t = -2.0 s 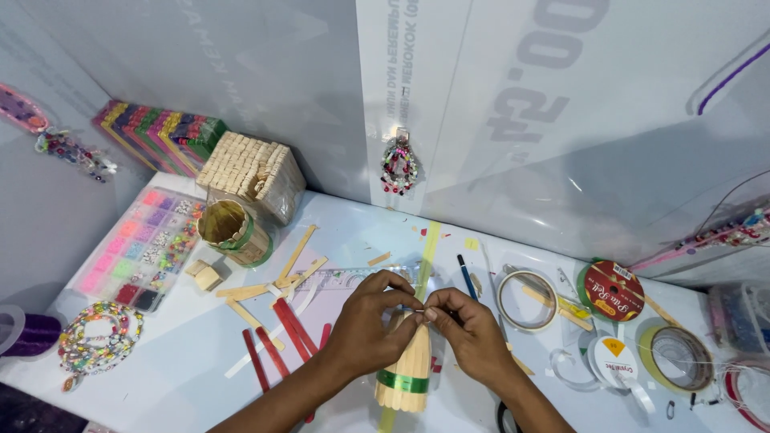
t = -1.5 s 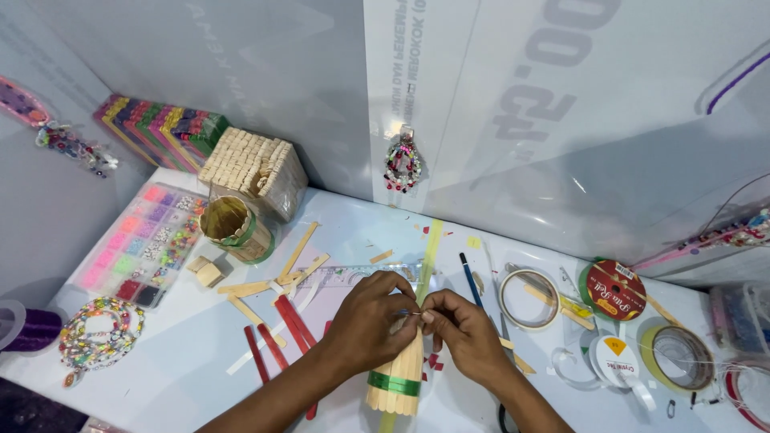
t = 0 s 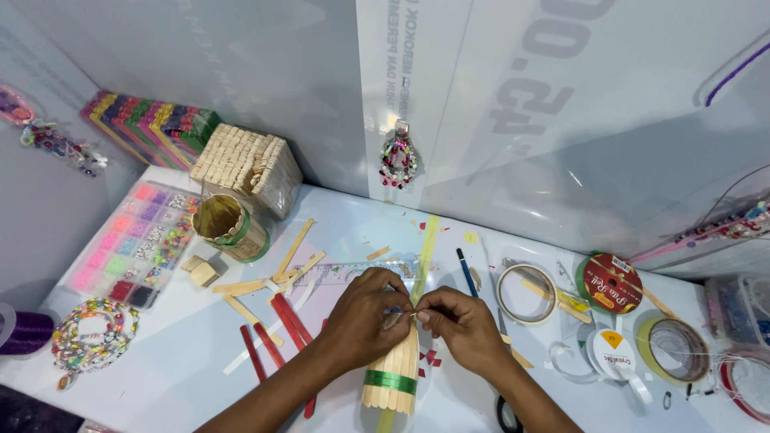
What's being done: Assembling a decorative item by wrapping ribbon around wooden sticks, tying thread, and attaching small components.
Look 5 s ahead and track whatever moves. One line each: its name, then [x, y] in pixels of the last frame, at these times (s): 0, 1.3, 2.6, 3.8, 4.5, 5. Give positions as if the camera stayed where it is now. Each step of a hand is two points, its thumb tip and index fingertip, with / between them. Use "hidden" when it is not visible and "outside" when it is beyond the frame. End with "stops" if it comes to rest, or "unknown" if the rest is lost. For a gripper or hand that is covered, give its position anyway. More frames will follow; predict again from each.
bottle covered in wooden sticks with green ribbon: [393, 362] [393, 362] [394, 363] [408, 375] stops
short piece of clear thread: [411, 313] [412, 311] hidden [421, 320] [427, 302] [432, 290]
left hand: [411, 316]/[412, 311] [414, 316]/[413, 312] [415, 318]/[416, 314] [416, 321]/[413, 319] [403, 333]/[393, 303] [420, 302]/[427, 281]
right hand: [421, 314]/[416, 315] [419, 315]/[413, 310] [440, 314]/[423, 317] [429, 329]/[427, 325] [435, 325]/[433, 321] [444, 291]/[443, 287]

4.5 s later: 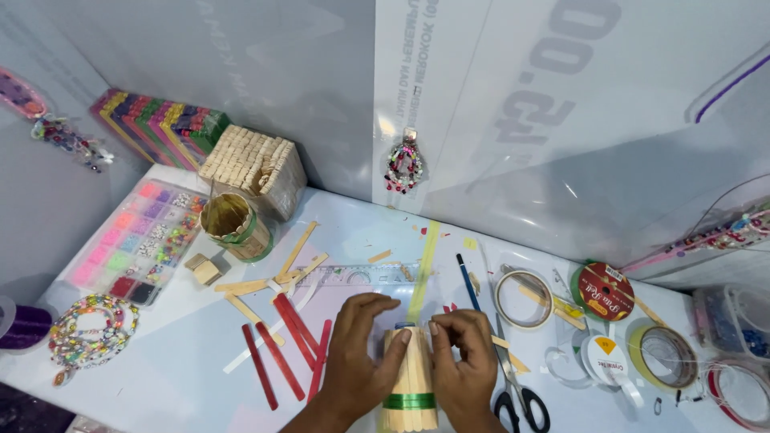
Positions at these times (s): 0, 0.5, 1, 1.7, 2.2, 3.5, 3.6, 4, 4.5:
short piece of clear thread: [430, 302] [435, 290] [434, 288] [401, 265] [415, 259] [438, 287] [437, 285] [442, 273] [426, 245]
left hand: [407, 332]/[396, 302] [425, 301]/[432, 281] [417, 295]/[419, 295] [397, 275]/[420, 267] [420, 271]/[439, 251] [417, 291]/[417, 287] [418, 293]/[417, 289] [419, 284]/[423, 272] [401, 261]/[403, 251]
right hand: [437, 325]/[435, 322] [447, 291]/[445, 287] [459, 284]/[458, 278] [452, 279]/[448, 262] [408, 311]/[415, 300] [462, 283]/[472, 300] [464, 282]/[471, 297] [465, 275]/[458, 287] [427, 300]/[421, 294]

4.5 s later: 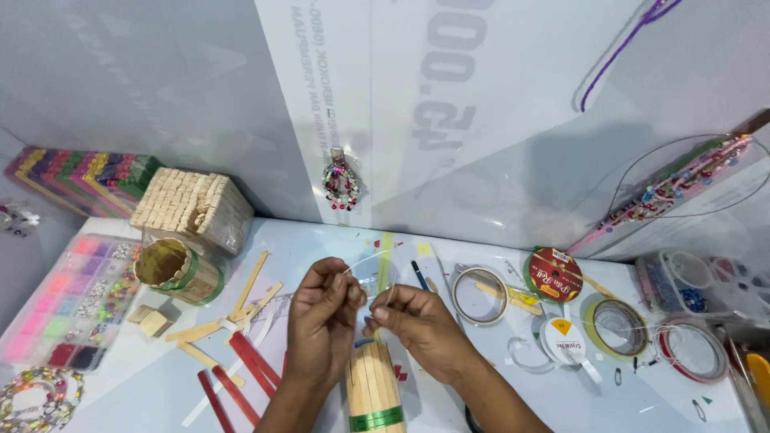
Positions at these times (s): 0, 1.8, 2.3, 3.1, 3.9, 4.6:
bottle covered in wooden sticks with green ribbon: [373, 390] [388, 378] [389, 380] [383, 374] [330, 347] [337, 346]
white spool of clear thread: [562, 340] [562, 340] [562, 340] [562, 340] [553, 333] [546, 326]
left hand: [343, 279]/[344, 268] [414, 426]/[420, 364] [419, 401]/[405, 383] [427, 366]/[405, 370] [362, 335]/[355, 333] [367, 340]/[360, 338]

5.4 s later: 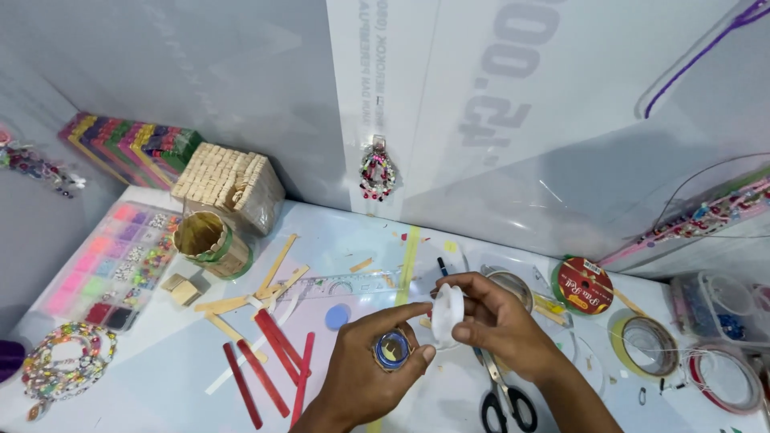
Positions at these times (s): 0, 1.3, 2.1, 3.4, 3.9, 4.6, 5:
bottle covered in wooden sticks with green ribbon: [391, 354] [365, 339] [359, 339] [368, 355] [374, 350] stops
white spool of clear thread: [448, 315] [445, 368] [494, 384] [438, 405] [443, 399] [449, 391] [475, 369]
left hand: [433, 347]/[432, 308] [401, 330]/[397, 329] [392, 328]/[388, 329] [383, 387]/[360, 307] [367, 383]/[365, 376] [358, 373]/[358, 381] [364, 320]/[372, 333]
right hand: [454, 328]/[441, 285] [433, 393]/[423, 368] [462, 333]/[447, 339] [398, 345]/[385, 347] [393, 375]/[392, 382] [440, 420]/[411, 378] [491, 364]/[433, 340]

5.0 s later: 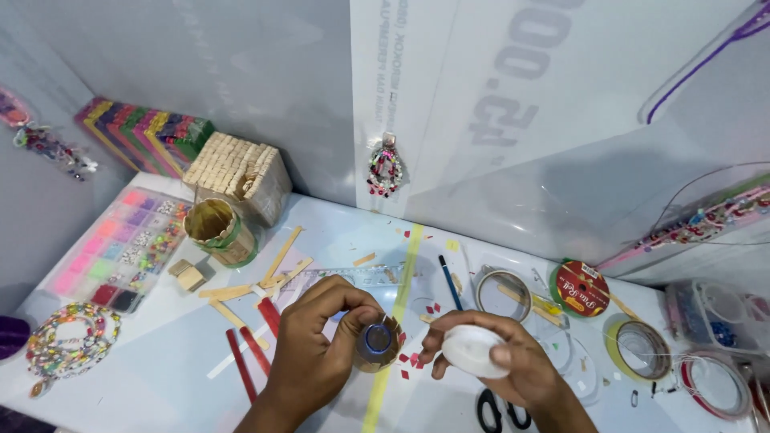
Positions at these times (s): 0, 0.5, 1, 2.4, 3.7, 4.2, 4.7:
white spool of clear thread: [475, 351] [467, 346] [464, 354] [518, 291] [524, 285] [487, 377] [434, 395]
left hand: [369, 304]/[376, 317] [409, 309]/[403, 280] [445, 327]/[441, 327] [340, 307]/[347, 320] unknown
right hand: [489, 350]/[434, 328] [482, 305]/[423, 328] [480, 324]/[424, 329] [511, 295]/[509, 272] [525, 305]/[518, 288] [475, 391]/[462, 376] [516, 383]/[503, 381]

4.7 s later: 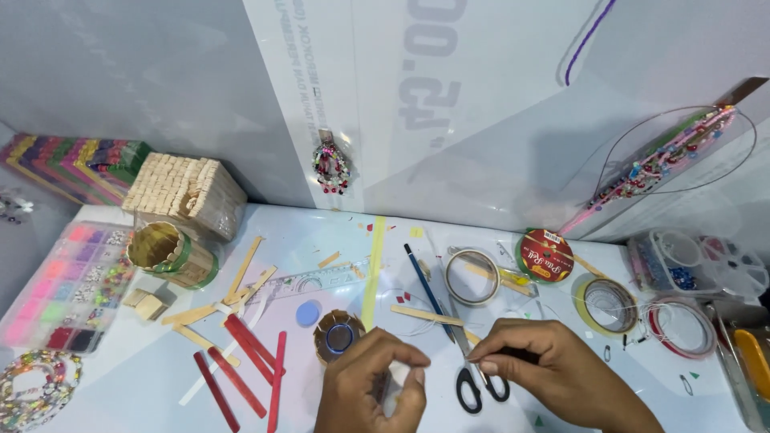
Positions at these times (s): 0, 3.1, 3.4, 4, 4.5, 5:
white spool of clear thread: [392, 391] [415, 414] [433, 395] [466, 361] [579, 350] [522, 420]
black-handled scissors: [470, 360] hidden [461, 377] [444, 389] stops
left hand: [418, 373]/[424, 368] [429, 358]/[433, 371] [431, 350]/[435, 365] [438, 304]/[437, 313] [448, 300]/[447, 307] [521, 367]/[516, 368]

